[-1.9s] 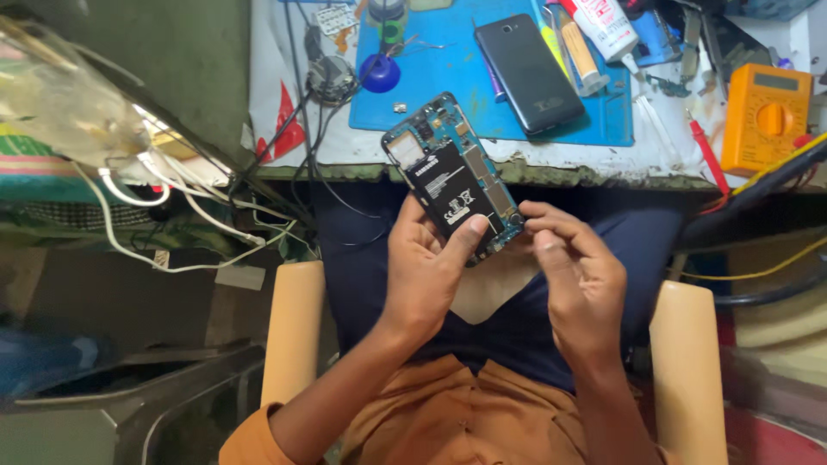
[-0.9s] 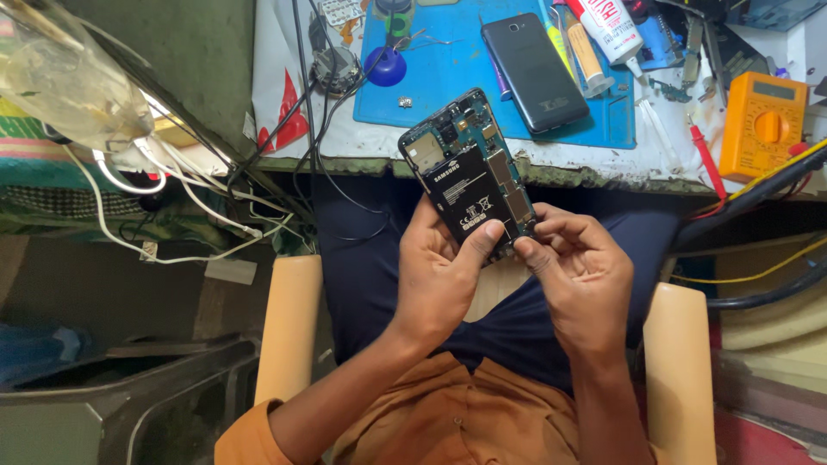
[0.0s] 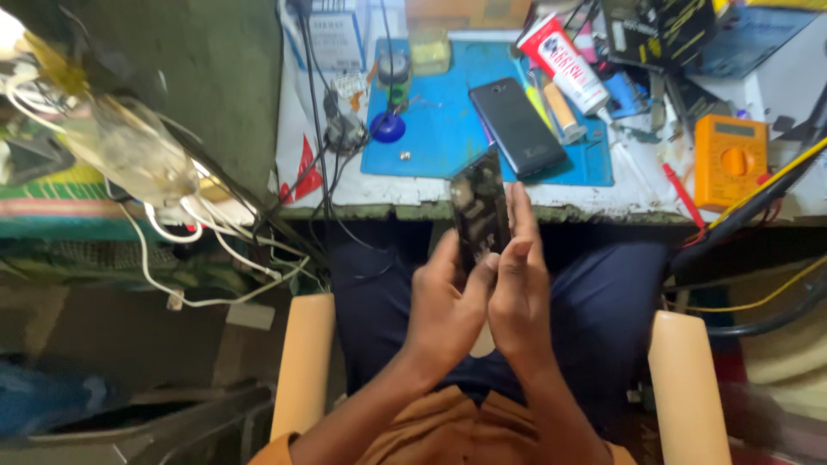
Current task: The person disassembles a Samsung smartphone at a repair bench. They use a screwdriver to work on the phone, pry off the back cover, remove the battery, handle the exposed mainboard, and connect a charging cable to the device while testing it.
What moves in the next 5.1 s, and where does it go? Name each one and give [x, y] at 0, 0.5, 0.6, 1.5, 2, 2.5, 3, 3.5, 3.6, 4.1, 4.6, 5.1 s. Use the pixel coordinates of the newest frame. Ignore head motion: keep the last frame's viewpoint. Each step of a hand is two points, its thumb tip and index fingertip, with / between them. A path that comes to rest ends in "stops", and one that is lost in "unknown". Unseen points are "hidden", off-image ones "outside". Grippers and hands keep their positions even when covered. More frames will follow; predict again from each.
blue mainboard with attached Samsung battery: [482, 214] hidden hidden hidden hidden [564, 248] [578, 260] [600, 269] [598, 268] [592, 288] [596, 313] [594, 328]
silver metal phone midframe: [479, 209] [568, 226] [571, 229] [577, 230] [563, 230] [553, 212] [412, 152] [405, 156] [411, 152] [413, 182] stops
left hand: [492, 261]/[491, 232] [572, 275]/[561, 231] [578, 277]/[569, 232] [581, 278]/[572, 212] [574, 283]/[570, 213] [547, 266]/[542, 206] [423, 190]/[416, 155] [415, 190]/[407, 150] [425, 198]/[423, 167] [532, 327]/[524, 286] [527, 339]/[519, 306] [528, 325]/[519, 307]
right hand: [525, 245]/[520, 192] [604, 244]/[536, 200] [606, 244]/[544, 203] [596, 252]/[575, 220] [602, 249]/[568, 215] [623, 248]/[571, 205] [662, 266]/[580, 212] [692, 281]/[601, 220] [691, 284]/[601, 221] [667, 301]/[591, 251] [643, 331]/[592, 293] [610, 334]/[560, 313]

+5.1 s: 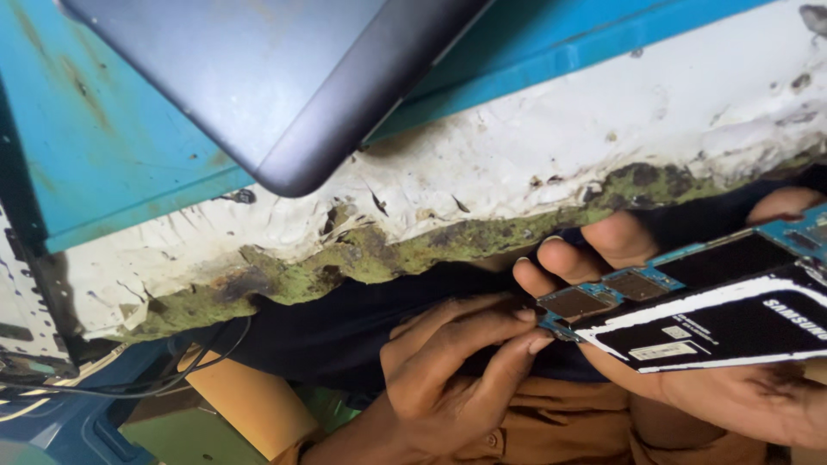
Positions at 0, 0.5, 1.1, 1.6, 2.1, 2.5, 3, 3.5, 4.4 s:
blue mainboard with attached Samsung battery: [704, 307] [702, 294] [686, 322] [677, 338] [669, 329] [685, 282] [666, 300] [678, 277] [673, 274]
left hand: [545, 333]/[519, 313] [536, 335]/[487, 307] [534, 324]/[515, 301] [527, 313]/[521, 299] [526, 308]/[515, 302] [522, 312]/[496, 281] [524, 316]/[500, 272] [511, 315]/[512, 272] [509, 323]/[514, 299]
right hand: [743, 259]/[623, 220] [744, 227]/[599, 210] [694, 243]/[575, 221] [729, 251]/[575, 203] [789, 253]/[591, 187] outside/[684, 153] [677, 216]/[570, 213] [750, 276]/[594, 192] [826, 351]/[635, 173]

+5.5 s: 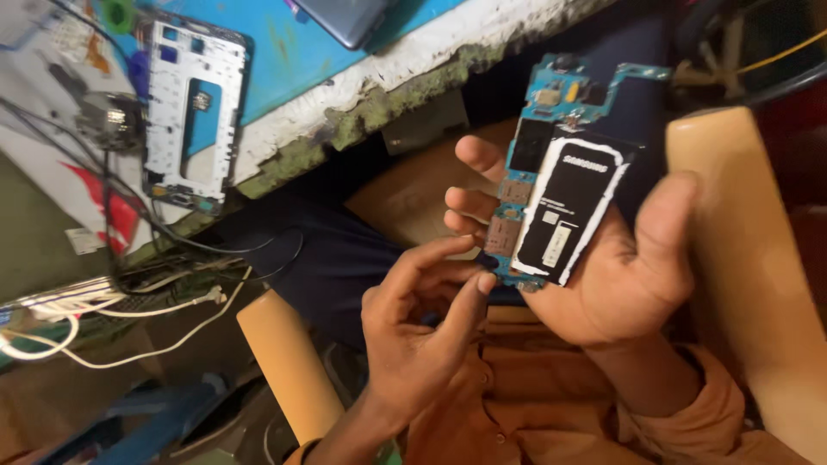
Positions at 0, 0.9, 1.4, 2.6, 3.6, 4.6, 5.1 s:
blue mainboard with attached Samsung battery: [563, 194] [620, 300] [625, 290] [610, 309] [607, 276] [570, 234] [569, 236]
left hand: [486, 278]/[470, 237] [506, 376]/[500, 327] [511, 369]/[508, 319] [496, 363]/[490, 319] [495, 356]/[488, 312] [498, 323]/[496, 274] [498, 323]/[481, 269]
right hand: [702, 175]/[526, 127] outside/[582, 155] outside/[587, 146] outside/[587, 159] [809, 280]/[587, 159] [690, 240]/[547, 129] [690, 243]/[550, 125]

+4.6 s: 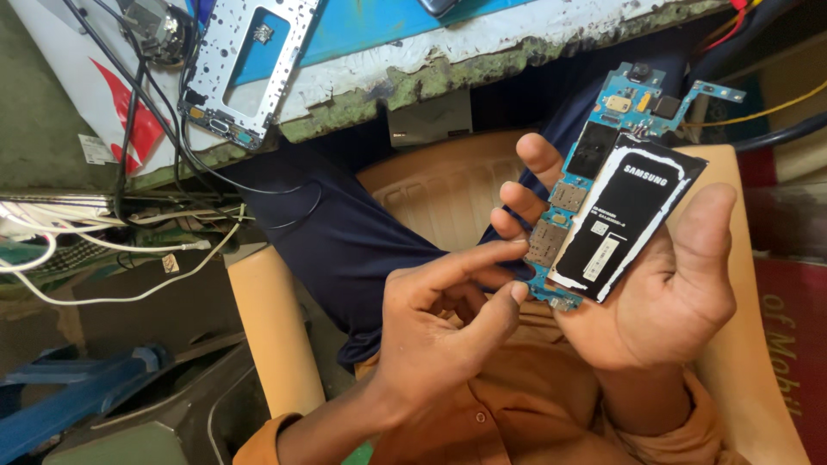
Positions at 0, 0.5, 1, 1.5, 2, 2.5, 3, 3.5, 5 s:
blue mainboard with attached Samsung battery: [614, 204] [614, 205] [621, 205] [623, 205] [624, 206] [635, 204] [625, 208] [618, 213] [625, 195]
left hand: [515, 292]/[520, 247] [515, 292]/[507, 241] [519, 296]/[513, 248] [521, 298]/[512, 249] [524, 299]/[514, 249] [522, 300]/[525, 253] [526, 304]/[523, 251] [519, 289]/[519, 253] [508, 266]/[514, 230]
right hand: [736, 199]/[596, 120] [737, 201]/[603, 115] [753, 198]/[597, 120] [755, 197]/[592, 119] [758, 204]/[599, 119] [775, 212]/[619, 116] [758, 212]/[611, 120] [755, 207]/[599, 123] [738, 174]/[601, 109]

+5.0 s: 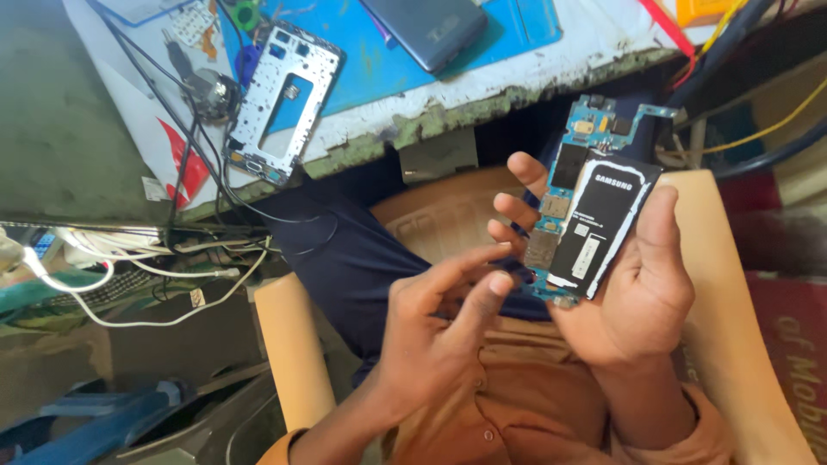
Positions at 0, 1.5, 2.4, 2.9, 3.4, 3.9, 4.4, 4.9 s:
blue mainboard with attached Samsung battery: [594, 212] [543, 161] [421, 13] [413, 10] outside [410, 7] [407, 15] [398, 16]
left hand: [502, 280]/[507, 249] [386, 83]/[384, 40] [424, 58]/outside [429, 73]/[394, 15] [431, 69]/[399, 7] [429, 73]/[401, 26] [412, 96]/[389, 40] [394, 91]/[389, 47]
right hand: [680, 190]/[571, 142] [574, 132]/[521, 122] outside outside outside outside [444, 30]/[437, 4] [441, 63]/[431, 36]

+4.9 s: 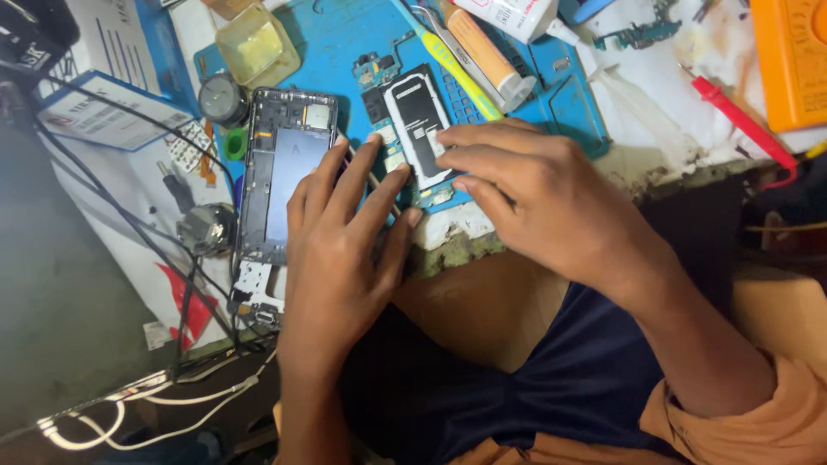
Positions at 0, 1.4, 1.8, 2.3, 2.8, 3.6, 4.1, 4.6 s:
silver metal phone midframe: [262, 278] [262, 278] [262, 278] [262, 278] [262, 278] [280, 219] [258, 194] outside
dark grey phone back cover: [287, 174] [303, 156] [253, 143] [441, 64] [549, 68] outside outside outside
left hand: [412, 217]/[403, 170] [334, 212]/[275, 135] [300, 222]/[218, 118] [520, 63]/outside outside [322, 234]/[253, 148] [311, 196]/[150, 90] [327, 205]/[298, 198]
right hand: [466, 183]/[452, 155] [494, 126]/[493, 102] [499, 117]/[499, 87] [557, 92]/[558, 46] [497, 136]/[516, 69] outside [343, 259]/[325, 172] outside

